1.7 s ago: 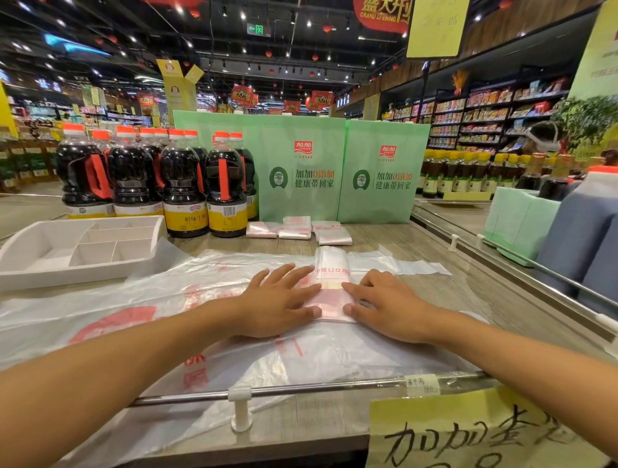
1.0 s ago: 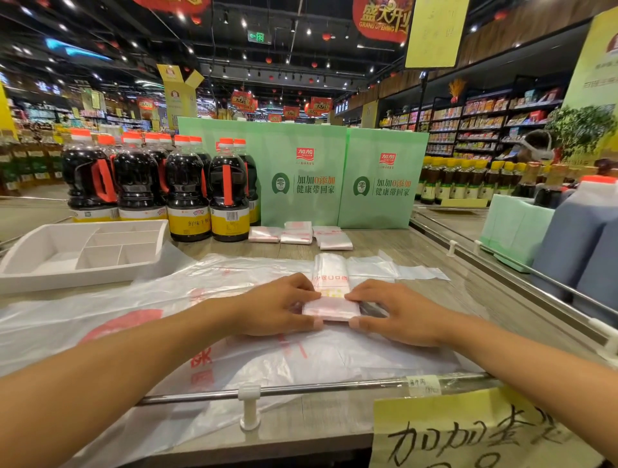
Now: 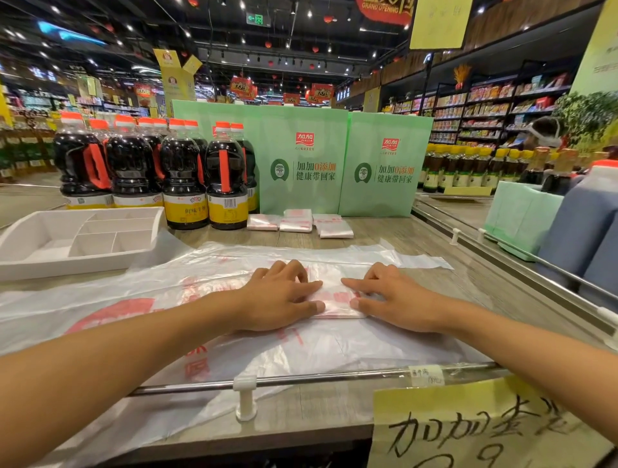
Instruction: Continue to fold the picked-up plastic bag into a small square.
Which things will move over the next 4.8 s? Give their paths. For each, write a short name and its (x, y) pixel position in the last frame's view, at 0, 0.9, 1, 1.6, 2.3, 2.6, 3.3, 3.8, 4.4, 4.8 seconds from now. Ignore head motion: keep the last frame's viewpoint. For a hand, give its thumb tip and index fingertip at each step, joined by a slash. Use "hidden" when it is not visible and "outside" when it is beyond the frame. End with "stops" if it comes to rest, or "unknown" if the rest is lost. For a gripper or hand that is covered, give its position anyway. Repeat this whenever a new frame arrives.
left hand: (323, 302)/(323, 282) (319, 313)/(322, 282) (320, 313)/(321, 284) (317, 297)/(313, 289) (324, 295)/(324, 262) (323, 299)/(324, 272) (322, 308)/(320, 279) (323, 309)/(320, 279) (319, 305)/(317, 278) (322, 297)/(324, 279)
right hand: (351, 300)/(341, 279) (352, 316)/(344, 285) (352, 319)/(344, 284) (355, 283)/(353, 294) (350, 295)/(344, 262) (349, 301)/(341, 272) (351, 301)/(340, 279) (350, 305)/(339, 280) (341, 317)/(333, 290) (348, 300)/(333, 293)

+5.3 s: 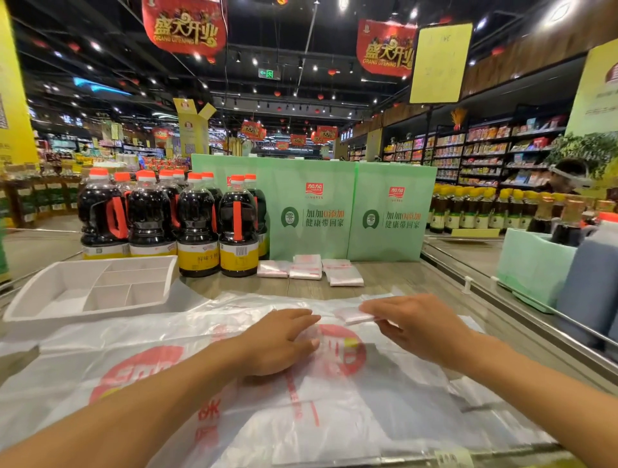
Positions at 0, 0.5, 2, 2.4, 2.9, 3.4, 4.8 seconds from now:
small folded white plastic bag with red print: (355, 316) (360, 255) (359, 266) (359, 265) (366, 265) stops
white plastic shopping bag with red logo: (179, 357) (179, 357) (179, 357) (179, 357) (179, 357) (179, 357) (330, 351)
left hand: (317, 340)/(320, 314) (323, 350)/(330, 317) (323, 346)/(324, 315) (322, 341)/(323, 311) (317, 333)/(320, 313) (285, 330)/(289, 300) (279, 398)/(291, 343)
right hand: (378, 316)/(364, 309) (378, 261)/(368, 254) (369, 269)/(363, 261) (368, 270)/(363, 260) (373, 261)/(363, 248) (338, 300)/(324, 265) (376, 383)/(365, 340)

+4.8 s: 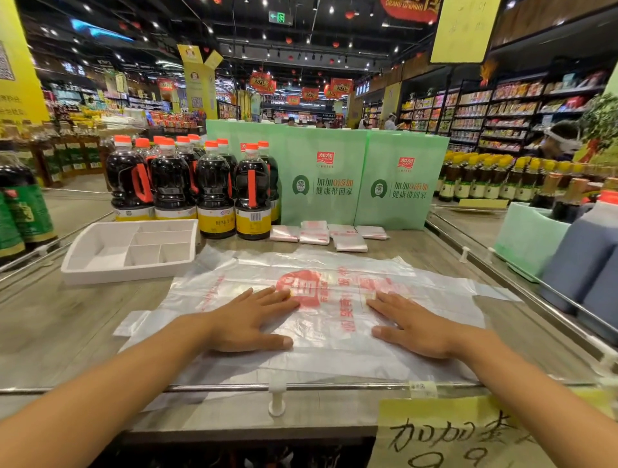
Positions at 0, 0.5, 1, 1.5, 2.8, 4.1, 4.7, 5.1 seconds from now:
left hand: (290, 340)/(300, 299) (292, 338)/(299, 300) (293, 327)/(294, 298) (301, 344)/(309, 303) (231, 288)/(236, 289) (317, 325)/(328, 305) (284, 322)/(292, 297) (271, 304)/(278, 306)
right hand: (370, 333)/(363, 299) (364, 357)/(351, 309) (379, 349)/(350, 303) (367, 341)/(350, 307) (428, 309)/(424, 317) (375, 342)/(358, 312) (409, 339)/(391, 309) (417, 317)/(398, 291)

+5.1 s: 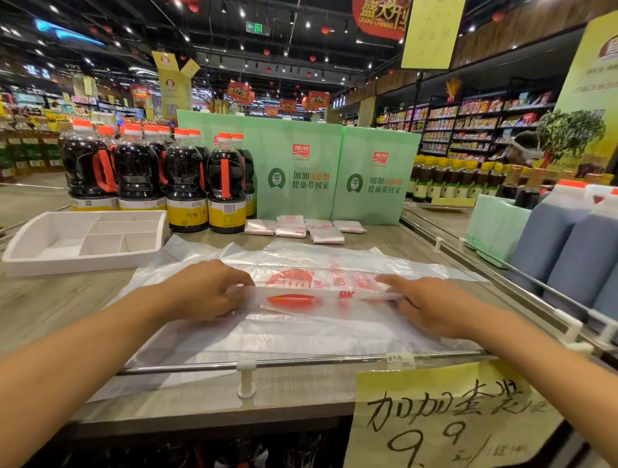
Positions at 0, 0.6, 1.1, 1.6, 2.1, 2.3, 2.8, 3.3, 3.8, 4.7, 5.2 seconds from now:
white plastic shopping bag with red logo: (319, 292) (326, 290) (321, 295) (313, 299) (312, 298) (317, 297) (316, 288) (318, 279) (316, 288) stops
left hand: (244, 289)/(251, 293) (242, 270)/(254, 258) (268, 292)/(274, 277) (259, 294)/(258, 271) (249, 293)/(248, 270) (272, 306)/(278, 281) (263, 290)/(268, 289) (244, 264)/(264, 243) (257, 279)/(266, 264) (268, 291)/(275, 274) (255, 294)/(261, 274)
right hand: (394, 297)/(374, 274) (404, 285)/(395, 261) (378, 300)/(367, 284) (350, 307)/(345, 283) (361, 310)/(360, 285) (360, 310)/(360, 286) (371, 299)/(368, 295) (385, 278)/(381, 264) (370, 286)/(366, 265) (355, 305)/(347, 283) (373, 298)/(366, 278)

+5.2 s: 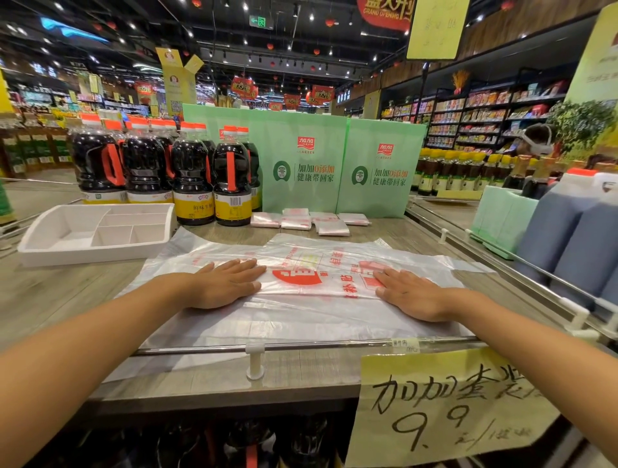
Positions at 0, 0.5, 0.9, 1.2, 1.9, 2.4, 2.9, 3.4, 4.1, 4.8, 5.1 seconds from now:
white plastic shopping bag with red logo: (320, 280) (320, 279) (320, 280) (308, 275) (293, 276) (297, 277) (311, 276) (334, 278) (336, 281) stops
left hand: (262, 282)/(267, 265) (242, 283)/(246, 262) (245, 283)/(248, 262) (239, 268)/(243, 239) (199, 282)/(209, 265) (171, 270)/(191, 261) (182, 254)/(189, 247) (232, 263)/(239, 261) (244, 272)/(246, 262) (247, 279)/(250, 260) (235, 283)/(245, 263)
right hand: (378, 287)/(371, 269) (389, 288)/(388, 270) (384, 286)/(379, 266) (312, 276)/(307, 246) (247, 288)/(243, 266) (250, 291)/(247, 269) (283, 287)/(283, 266) (283, 288)/(283, 265) (281, 288)/(283, 265) (270, 296)/(264, 273) (272, 297)/(265, 274)

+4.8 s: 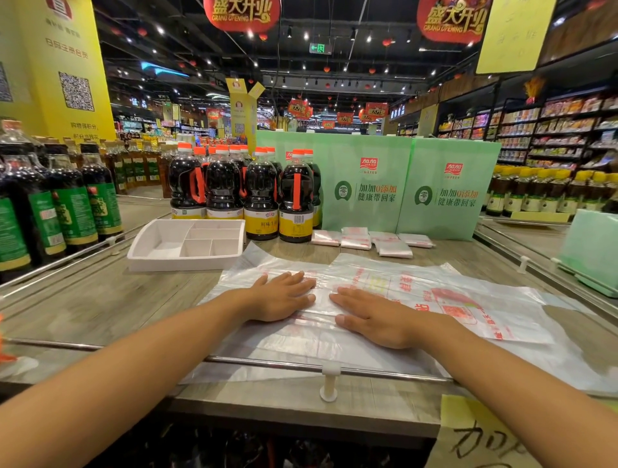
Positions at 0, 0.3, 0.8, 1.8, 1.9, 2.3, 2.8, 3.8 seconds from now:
white plastic shopping bag with red logo: (406, 309) (406, 309) (396, 308) (390, 299) (390, 296) (389, 229) (357, 288) (360, 289)
left hand: (312, 296)/(314, 278) (302, 300)/(310, 281) (303, 305)/(311, 284) (310, 298)/(333, 295) (310, 294)/(334, 291) (334, 265)/(356, 258) (347, 340)/(376, 330) (339, 354)/(369, 317)
right hand: (337, 317)/(330, 292) (338, 317)/(330, 294) (363, 321)/(354, 295) (421, 314)/(408, 311) (436, 307)/(417, 305) (440, 220)/(430, 208) (377, 272)/(358, 259) (407, 271)/(374, 256)

